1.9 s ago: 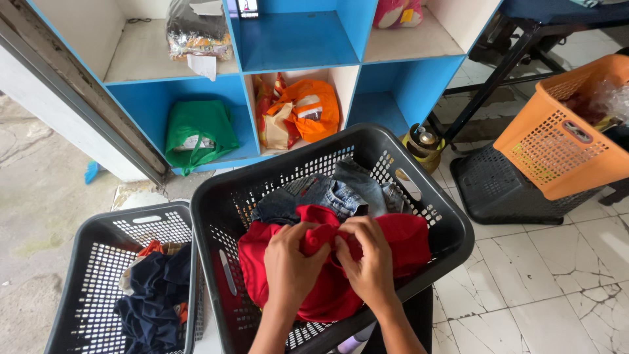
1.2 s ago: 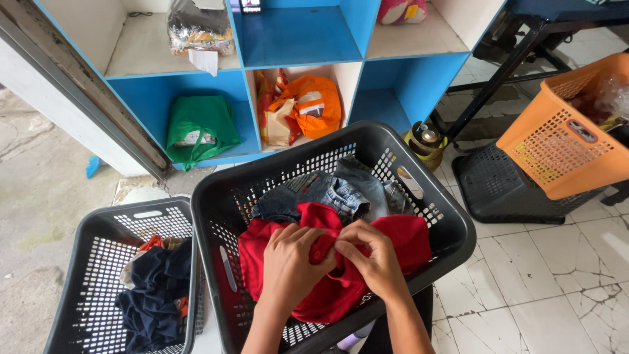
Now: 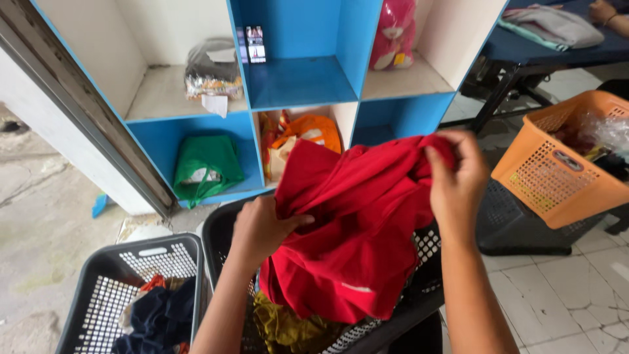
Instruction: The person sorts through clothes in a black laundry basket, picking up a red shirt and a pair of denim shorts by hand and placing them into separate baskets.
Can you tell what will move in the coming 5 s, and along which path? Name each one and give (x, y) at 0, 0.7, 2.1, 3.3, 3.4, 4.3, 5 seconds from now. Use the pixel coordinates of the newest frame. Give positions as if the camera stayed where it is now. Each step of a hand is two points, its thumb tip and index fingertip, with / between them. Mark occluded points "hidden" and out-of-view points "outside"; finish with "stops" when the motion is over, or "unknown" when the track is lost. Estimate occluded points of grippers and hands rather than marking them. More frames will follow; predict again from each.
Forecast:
red shirt: (349, 228) (348, 271) (306, 264) (319, 274) (321, 277) (341, 269) (315, 274)
left hand: (307, 222)/(274, 215) (322, 267)/(308, 234) (285, 216)/(289, 202) (295, 208)/(316, 214) (299, 211)/(319, 215) (312, 234)/(311, 229) (309, 220)/(312, 202)
right hand: (429, 146)/(436, 137) (365, 229)/(365, 228) (339, 239)/(335, 224) (334, 261)/(342, 233) (336, 243)/(338, 235) (392, 197)/(380, 198) (363, 200)/(357, 188)

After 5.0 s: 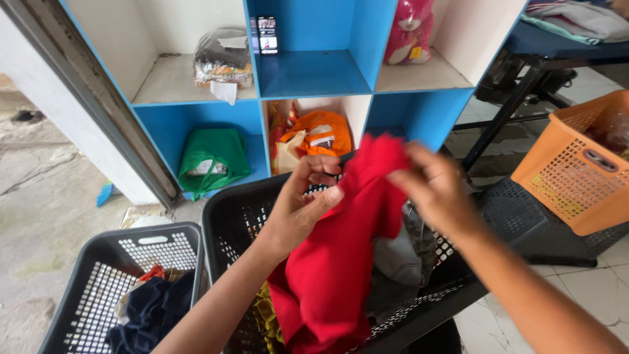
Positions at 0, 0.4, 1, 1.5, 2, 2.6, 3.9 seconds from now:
red shirt: (334, 251) (377, 254) (358, 273) (376, 250) (330, 256) (381, 234) (359, 245)
left hand: (332, 190)/(335, 173) (340, 267)/(326, 242) (344, 242)/(317, 200) (318, 210)/(330, 200) (302, 182)/(322, 176) (285, 217)/(282, 207) (343, 223)/(327, 172)
right hand: (392, 172)/(386, 159) (455, 167)/(468, 145) (365, 223)/(369, 210) (407, 182)/(422, 168) (340, 237)/(352, 240) (521, 124)/(516, 144) (413, 196)/(406, 188)

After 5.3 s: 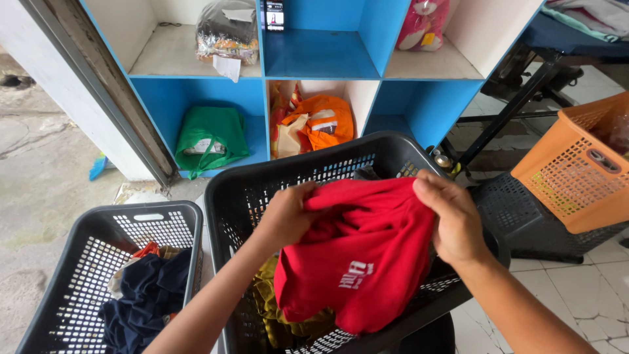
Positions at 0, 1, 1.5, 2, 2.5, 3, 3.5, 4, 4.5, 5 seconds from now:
red shirt: (354, 251) (340, 260) (351, 235) (343, 247) (343, 264) (342, 252) (343, 260) (326, 264) (350, 237) (312, 246)
left hand: (326, 212)/(318, 197) (303, 175)/(327, 190) (304, 194)/(310, 194) (320, 189)/(320, 202) (330, 229)/(325, 196) (322, 217)/(307, 203) (288, 193)/(305, 192) (296, 192)/(302, 186) (331, 260)/(317, 177) (265, 194)/(272, 178)
right hand: (422, 186)/(418, 198) (345, 232)/(361, 218) (405, 178)/(403, 180) (377, 206)/(365, 186) (353, 217)/(362, 192) (396, 188)/(395, 202) (365, 204)/(369, 211) (329, 251)/(330, 222) (406, 165)/(407, 157) (367, 180)/(374, 156)

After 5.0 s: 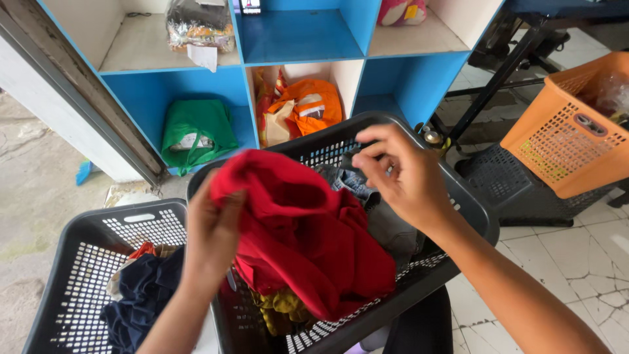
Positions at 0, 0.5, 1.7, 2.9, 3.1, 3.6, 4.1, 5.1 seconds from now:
red shirt: (300, 236) (295, 229) (388, 222) (407, 159) (403, 147) (372, 216) (318, 206) (78, 301)
left hand: (246, 186)/(252, 167) (144, 183)/(130, 158) (306, 251)/(319, 244) (388, 239)/(304, 118) (364, 191)/(332, 156) (304, 176)/(318, 156) (234, 194)/(235, 163) (0, 273)/outside
right hand: (353, 163)/(359, 137) (387, 181)/(394, 170) (530, 119)/(527, 123) (489, 75)/(505, 31) (518, 42)/(537, 3) (458, 230)/(441, 167) (302, 219)/(286, 195) (64, 238)/(103, 214)

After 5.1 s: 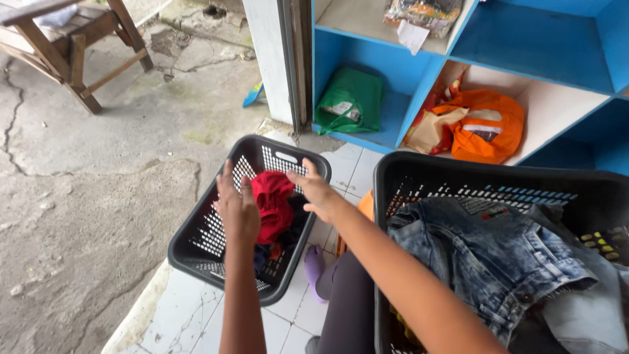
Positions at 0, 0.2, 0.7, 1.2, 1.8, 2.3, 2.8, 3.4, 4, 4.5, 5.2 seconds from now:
blue denim shorts: (486, 261) (486, 261) (486, 261) (486, 261) (569, 275) outside outside outside outside outside outside
left hand: (245, 178)/(227, 162) (315, 200)/(301, 174) (378, 250)/(370, 222) (468, 255)/(458, 222) (474, 264)/(479, 259) (580, 326)/(582, 245) (569, 309)/(565, 276) (514, 269)/(526, 271) (597, 346)/(602, 247) (479, 233)/(462, 224) (584, 303)/(577, 248)
right hand: (286, 170)/(305, 159) (324, 178)/(325, 158) (484, 302)/(488, 301) (493, 315)/(501, 324) (562, 319)/(589, 298) (623, 293)/outside outside (558, 337)/(614, 278) (562, 277)/(606, 289) (609, 346)/outside outside

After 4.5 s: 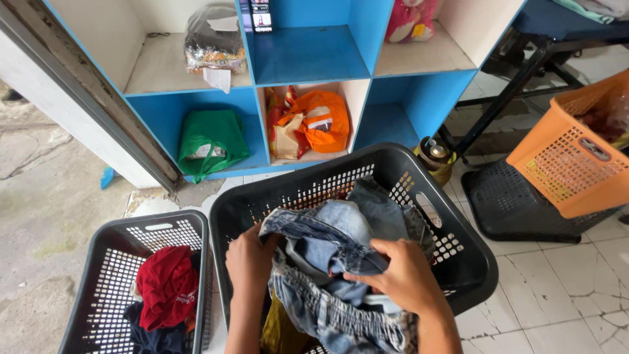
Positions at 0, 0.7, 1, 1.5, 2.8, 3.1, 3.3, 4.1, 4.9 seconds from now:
blue denim shorts: (334, 280) (363, 262) (357, 264) (336, 252) (338, 259) (324, 254) (326, 257) (356, 235) (326, 257)
left hand: (278, 234)/(267, 232) (329, 257)/(300, 226) (315, 252)/(307, 268) (272, 224)/(305, 224) (310, 225)/(320, 227) (284, 220)/(299, 221) (299, 217)/(308, 232) (343, 251)/(310, 235) (299, 231)/(302, 225)
right hand: (349, 278)/(371, 266) (388, 226)/(391, 234) (388, 230)/(385, 232) (389, 236)/(407, 213) (353, 215)/(387, 181) (322, 273)/(333, 236) (330, 265)/(348, 250) (369, 229)/(389, 239) (350, 253)/(366, 227)

